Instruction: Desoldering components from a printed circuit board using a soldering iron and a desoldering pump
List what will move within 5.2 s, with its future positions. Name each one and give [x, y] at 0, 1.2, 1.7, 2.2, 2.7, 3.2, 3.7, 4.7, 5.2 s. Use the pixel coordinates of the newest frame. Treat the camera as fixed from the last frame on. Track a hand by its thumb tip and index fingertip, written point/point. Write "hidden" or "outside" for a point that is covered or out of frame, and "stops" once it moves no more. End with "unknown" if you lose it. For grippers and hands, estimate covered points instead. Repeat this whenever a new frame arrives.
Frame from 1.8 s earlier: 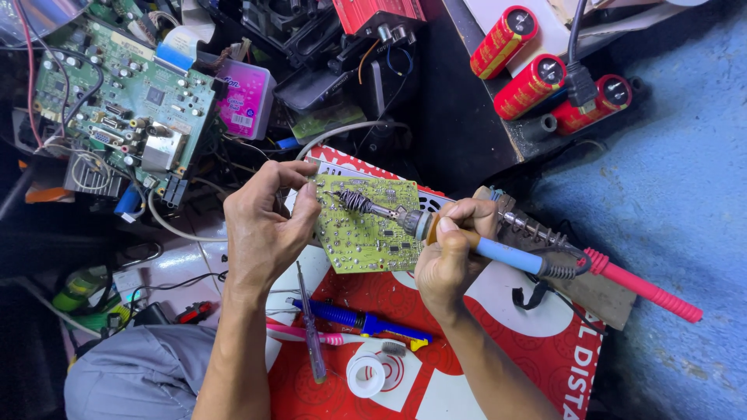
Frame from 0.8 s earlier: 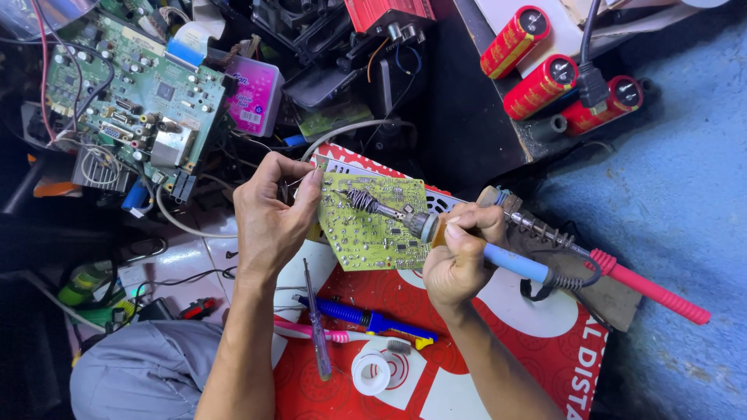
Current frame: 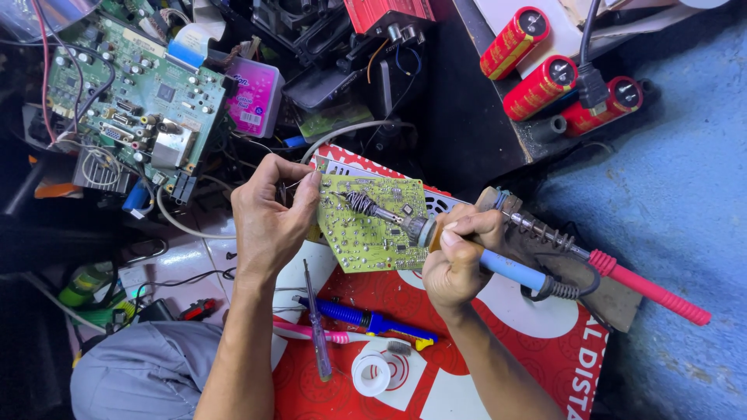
blue-handled soldering iron: [453, 240] [452, 240] [452, 240] [450, 243] [451, 243] [442, 255] stops
right hand: [451, 230]/[461, 239] [454, 229]/[461, 238] [453, 231]/[460, 239] [452, 237]/[458, 242] [448, 240]/[454, 243] [434, 260]/[440, 256] [435, 258]/[441, 256] [441, 224]/[444, 251] [445, 227]/[449, 254]

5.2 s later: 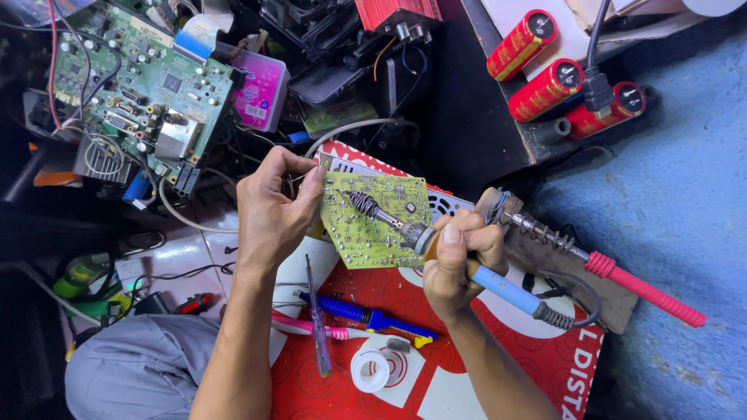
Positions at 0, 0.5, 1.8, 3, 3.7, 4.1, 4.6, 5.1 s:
blue-handled soldering iron: [449, 251] [448, 251] [422, 283] stops
right hand: [451, 227]/[454, 254] [448, 230]/[451, 255] [408, 271]/[416, 287] [417, 264]/[424, 281] stops

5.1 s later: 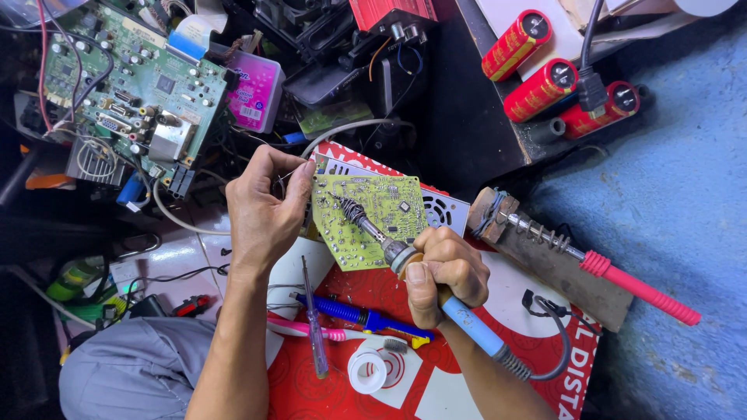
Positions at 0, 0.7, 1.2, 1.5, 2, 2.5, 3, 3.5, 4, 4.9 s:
blue-handled soldering iron: [424, 278] [423, 278] [424, 278] [428, 272] [435, 261] [438, 258] [438, 257] [439, 257] [437, 257] [447, 258]
left hand: [308, 165]/[304, 165] [308, 164]/[304, 164] [308, 164]/[304, 164] [307, 163]/[303, 163] [308, 164]/[303, 163] [315, 164]/[306, 162] [315, 165]/[306, 162] [315, 163]/[306, 162] [315, 166]/[308, 163] [372, 305]/[374, 301]
right hand: [415, 264]/[421, 278] [415, 264]/[423, 280] [413, 264]/[421, 278] [418, 258]/[427, 274] [431, 242]/[438, 264] [439, 237]/[445, 261] [442, 237]/[445, 261] [443, 239]/[444, 261] [438, 237]/[443, 261] [446, 234]/[457, 258]

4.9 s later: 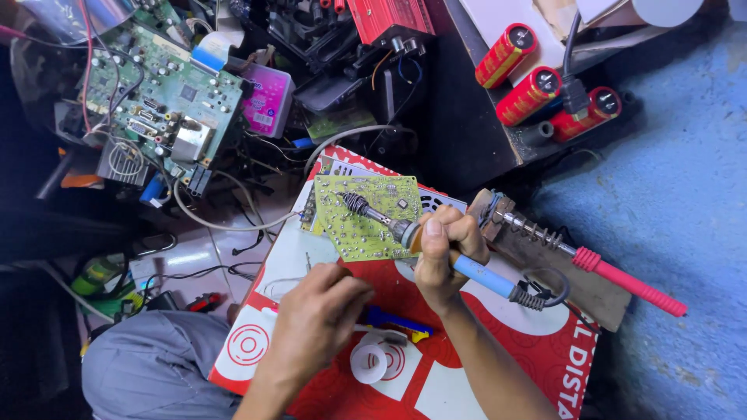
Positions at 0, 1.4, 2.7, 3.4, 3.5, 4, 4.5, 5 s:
translucent purple tester screwdriver: [309, 266] [318, 319] [316, 296] [321, 321] [327, 328] stops
left hand: [367, 294]/[369, 290] [387, 340]/[387, 323] [375, 312]/[356, 279] [308, 269]/[322, 260] [297, 266]/[310, 247] [305, 271]/[323, 257] [368, 332]/[348, 303] [397, 336]/[399, 332]

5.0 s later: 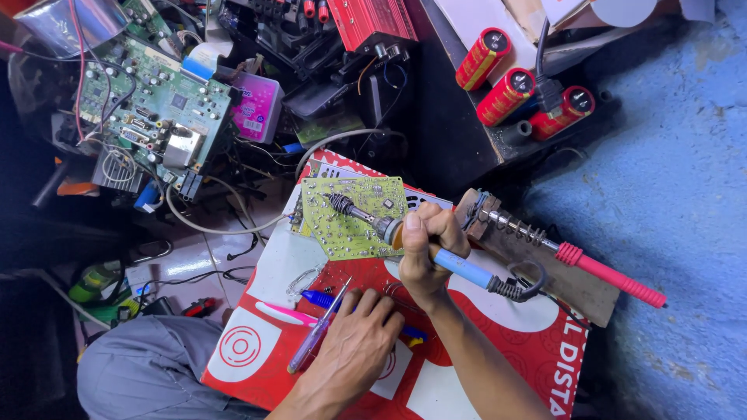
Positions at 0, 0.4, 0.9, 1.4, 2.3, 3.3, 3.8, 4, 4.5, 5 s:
blue and yellow desoldering pump: [363, 316] [392, 335] [194, 140] [211, 129] [233, 128] [165, 150] [158, 158] [166, 153] [177, 144] [173, 145]
left hand: [389, 331]/[391, 327] [403, 361]/[421, 347] [216, 121]/[177, 94] [236, 117]/[220, 115] [265, 124]/[242, 114] [171, 145]/[204, 163] [185, 156]/[173, 147] [181, 144]/[170, 138] [196, 128]/[190, 137] [209, 135]/[188, 136]

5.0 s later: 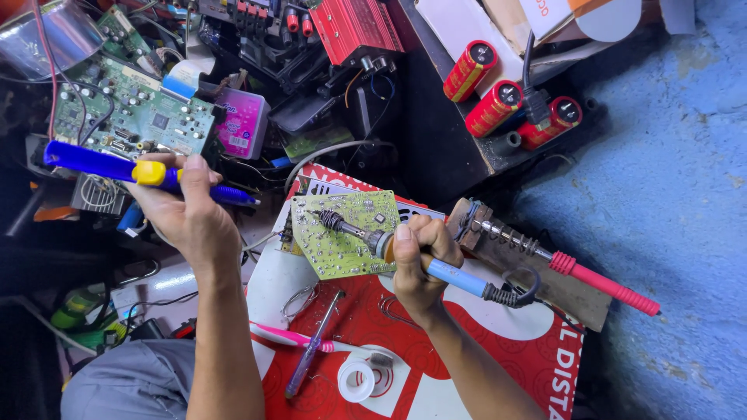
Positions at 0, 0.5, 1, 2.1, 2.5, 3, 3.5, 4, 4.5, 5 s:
blue and yellow desoldering pump: [152, 175] [186, 172] [193, 175] [198, 181] [205, 177] [193, 184] [171, 188] [143, 191] [138, 187] [186, 184]
left hand: [191, 159]/[169, 162] [224, 163]/[202, 160] [232, 165]/[214, 163] [239, 165]/[225, 165] [245, 163]/[232, 165] [219, 162]/[205, 166] [129, 189]/[201, 195] [152, 176]/[150, 169] [146, 170]/[141, 165] [221, 169]/[202, 162]

